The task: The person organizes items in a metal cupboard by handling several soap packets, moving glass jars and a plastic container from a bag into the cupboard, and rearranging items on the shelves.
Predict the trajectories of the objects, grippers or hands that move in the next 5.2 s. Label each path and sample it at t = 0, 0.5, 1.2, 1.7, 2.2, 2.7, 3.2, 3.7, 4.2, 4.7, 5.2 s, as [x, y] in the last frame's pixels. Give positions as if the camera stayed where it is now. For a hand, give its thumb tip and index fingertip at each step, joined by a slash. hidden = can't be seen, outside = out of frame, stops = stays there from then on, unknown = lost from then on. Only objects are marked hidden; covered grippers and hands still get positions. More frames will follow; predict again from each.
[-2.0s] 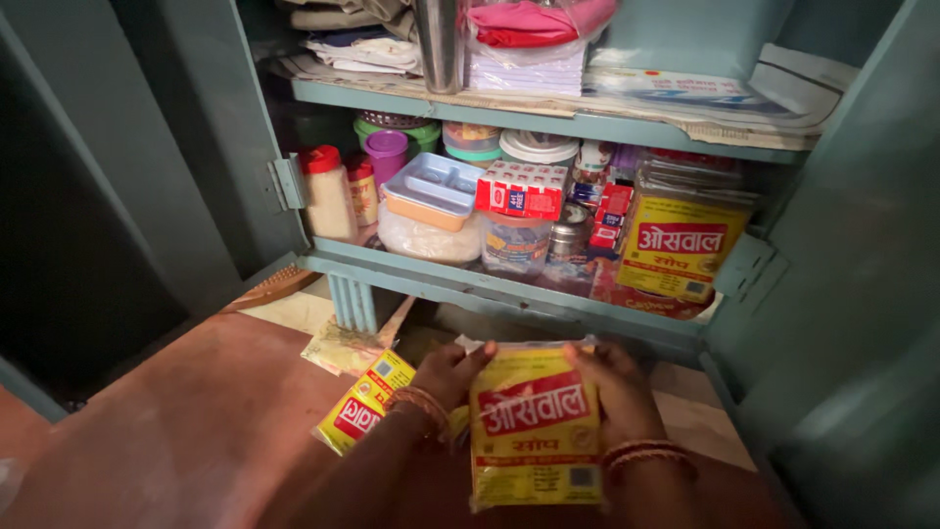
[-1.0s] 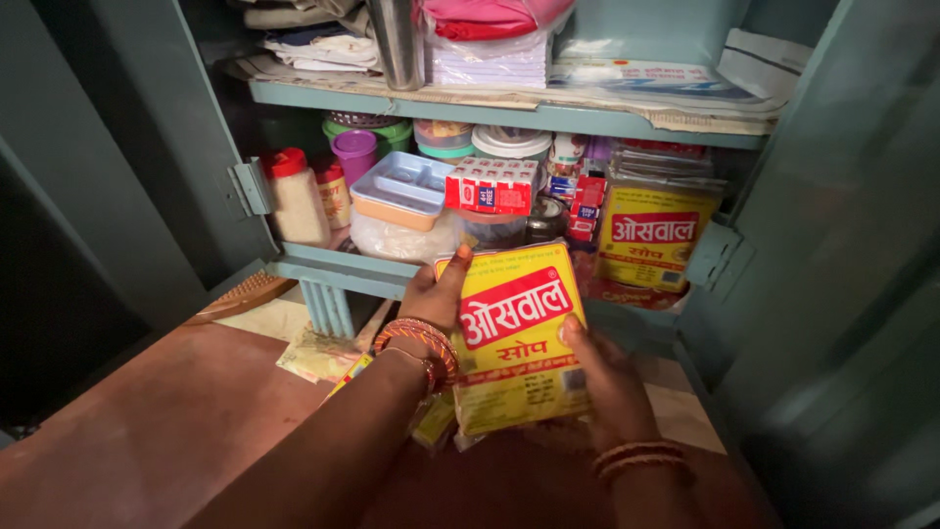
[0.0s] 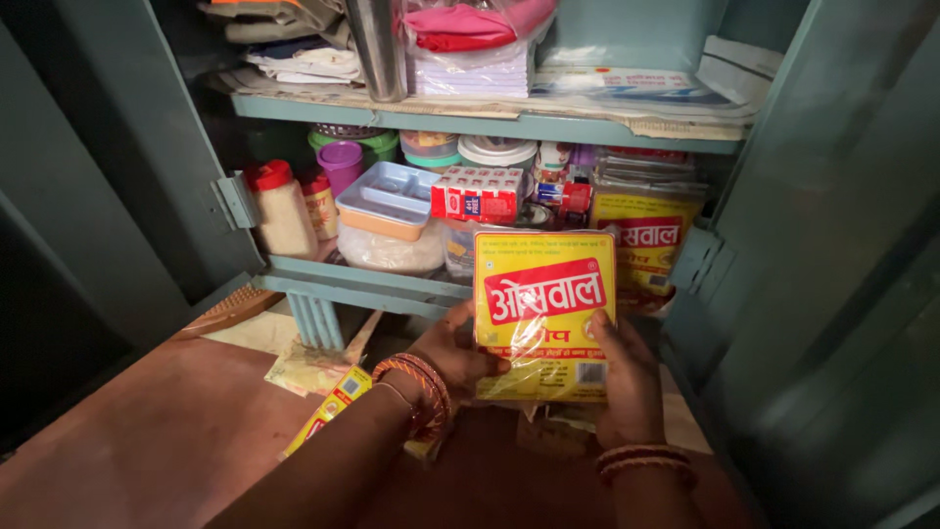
yellow Oswal soap packet: [545, 314] [548, 307] [613, 239] [659, 263] stops
left hand: [513, 365]/[506, 300] [518, 330]/[503, 292] [578, 252]/[564, 215] [609, 273]/[599, 236] [596, 286]/[580, 263] [597, 273]/[579, 264] [600, 281]/[575, 252] [607, 283]/[589, 264] [601, 275]/[587, 260] [600, 279]/[585, 263] [600, 285]/[600, 277]
right hand: [601, 315]/[587, 306] [605, 309]/[593, 300] [607, 316]/[644, 262] [592, 317]/[639, 266] [588, 316]/[636, 270] [592, 315]/[634, 275] [599, 304]/[656, 266] [616, 309]/[647, 262] [616, 300]/[650, 260] [604, 300]/[645, 266] [598, 302]/[598, 277]

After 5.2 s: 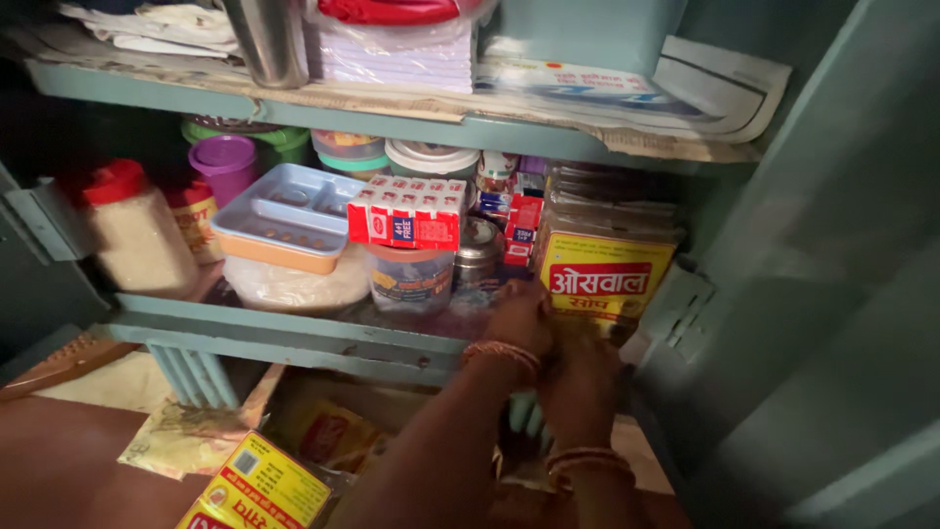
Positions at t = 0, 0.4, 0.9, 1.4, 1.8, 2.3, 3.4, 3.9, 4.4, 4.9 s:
yellow Oswal soap packet: [257, 492] [257, 492] [257, 492] outside outside [261, 519] outside outside [334, 509] [298, 507]
left hand: [546, 317]/[545, 307] [523, 366]/[531, 339] outside/[329, 496] outside outside outside outside [231, 523]/outside outside outside/[213, 513]
right hand: [550, 350]/[548, 318] [521, 406]/[537, 353] outside/[317, 495] outside outside/[337, 494] outside/[321, 520] outside outside [367, 517]/[369, 505] outside/[313, 526]

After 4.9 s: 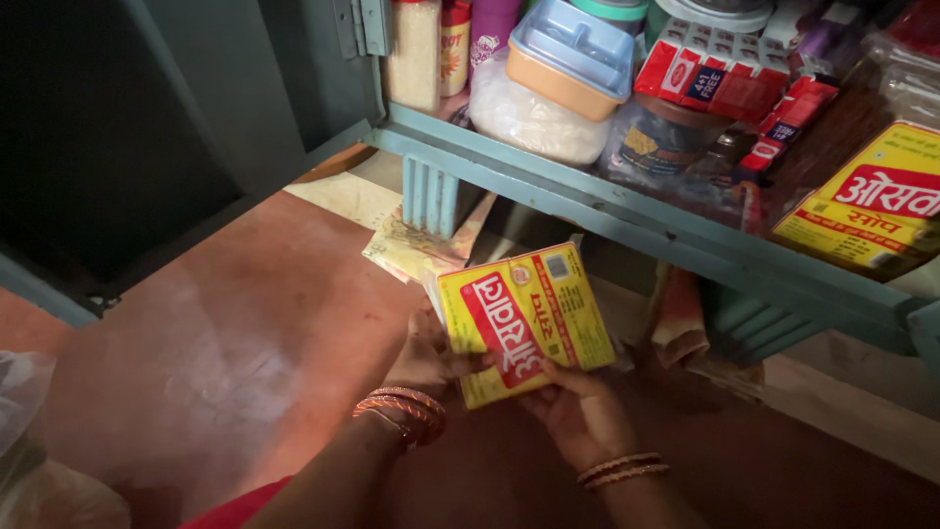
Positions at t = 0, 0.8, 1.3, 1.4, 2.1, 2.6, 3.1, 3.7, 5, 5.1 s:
yellow Oswal soap packet: [524, 323] [500, 332] [495, 399] [495, 399] [524, 366] [516, 354] [510, 346] [661, 289] [831, 188] [829, 187]
left hand: [490, 354]/[454, 305] [449, 314]/[444, 283] [465, 340]/[461, 296] [462, 334]/[458, 293] [480, 379]/[483, 337] [472, 371]/[479, 323] [463, 358]/[469, 317] [585, 308]/[596, 228] [771, 194]/[750, 138] [775, 196]/[736, 154]
right hand: [547, 361]/[539, 343] [580, 324]/[588, 312] [528, 360]/[521, 359] [529, 356]/[521, 358] [570, 336]/[557, 373] [555, 352]/[546, 357] [544, 371]/[549, 324] [704, 331]/[721, 261] [836, 229]/[874, 220] [833, 256]/[848, 246]

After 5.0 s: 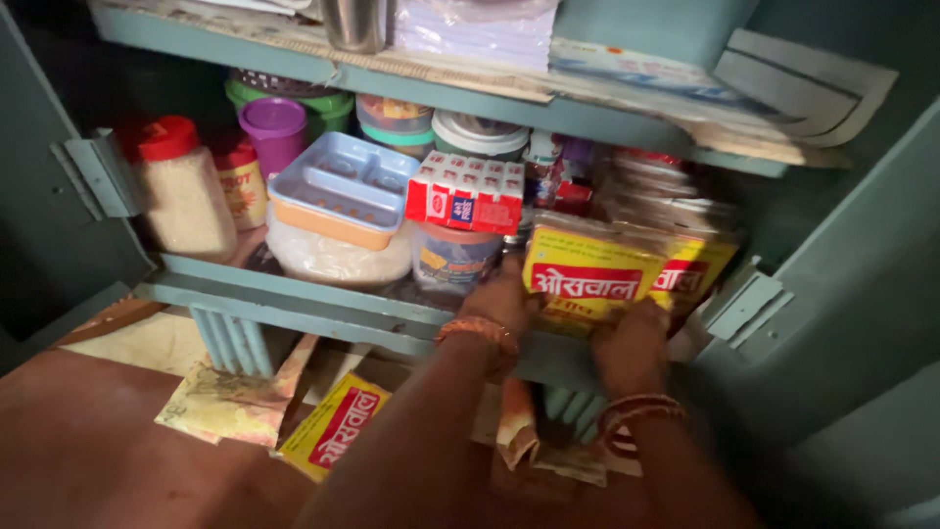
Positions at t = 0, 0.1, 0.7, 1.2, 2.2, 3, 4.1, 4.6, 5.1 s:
yellow Oswal soap packet: [587, 285] [587, 283] [584, 282] [588, 284] [616, 293] [670, 290] [657, 305] stops
yellow Oswal soap packet: [341, 428] [341, 428] [341, 428] [341, 428] [341, 428] [341, 428] [341, 428] [364, 448] [380, 442]
left hand: [544, 299]/[516, 253] [548, 299]/[515, 265] [550, 297]/[515, 263] [550, 297]/[516, 263] [568, 320]/[538, 289] [603, 291]/[597, 263] [540, 369]/[549, 331] [393, 486]/[398, 418] [376, 475]/[337, 417]
right hand: [605, 316]/[630, 304] [612, 339]/[622, 327] [621, 343]/[622, 338] [620, 325]/[652, 306] [649, 375]/[650, 355] [636, 332]/[645, 334] [550, 379]/[558, 324] [411, 487]/[408, 444] [403, 486]/[399, 458]

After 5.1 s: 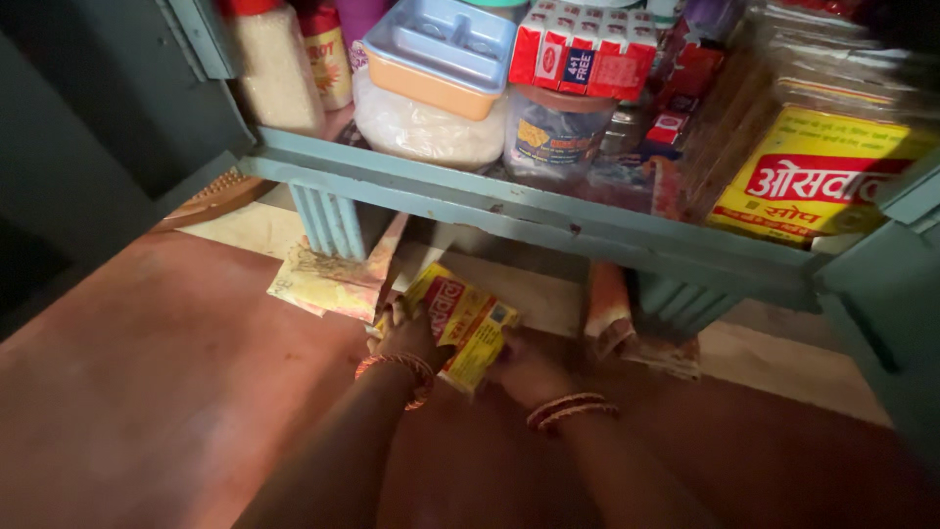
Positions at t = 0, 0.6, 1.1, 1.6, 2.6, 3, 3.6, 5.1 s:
yellow Oswal soap packet: [455, 326] [454, 329] [459, 354] [458, 356] [511, 364] [751, 213] [866, 49] [837, 29]
left hand: [457, 351]/[419, 296] [453, 376]/[425, 292] [449, 382]/[410, 298] [459, 363]/[404, 355] [474, 379]/[464, 332] [667, 280]/[672, 171] [753, 75]/[750, 8] [839, 77]/[849, 46]
right hand: [481, 365]/[476, 341] [481, 357]/[491, 319] [491, 379]/[487, 349] [483, 382]/[483, 362] [570, 411]/[593, 379] [856, 293]/[870, 253] outside [824, 83]/[869, 4]

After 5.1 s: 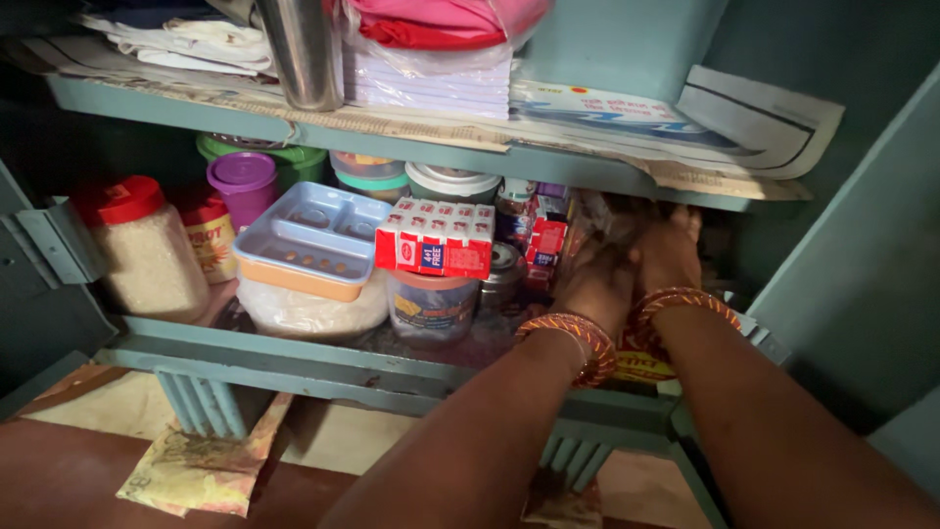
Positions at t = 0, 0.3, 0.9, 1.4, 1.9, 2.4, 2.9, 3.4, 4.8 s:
yellow Oswal soap packet: [624, 217] [624, 213] [650, 220] stops
red and white soap multipack: [435, 240] [435, 240] [435, 240] [435, 240] [435, 240] [435, 240] [435, 240] [435, 240] [514, 217]
left hand: [626, 261]/[629, 236] [611, 277]/[610, 240] [617, 277]/[604, 261] [561, 293]/[573, 238] [409, 276]/[357, 208] [590, 305]/[604, 263] [578, 314]/[597, 256] [554, 322]/[554, 246] [503, 210]/[493, 168]
right hand: [636, 245]/[649, 192] [620, 238]/[642, 197] [621, 262]/[643, 237] [618, 261]/[636, 238] [480, 278]/[503, 227] [612, 258]/[637, 259] [608, 276]/[623, 264] [608, 268]/[618, 244] [494, 251]/[528, 235]

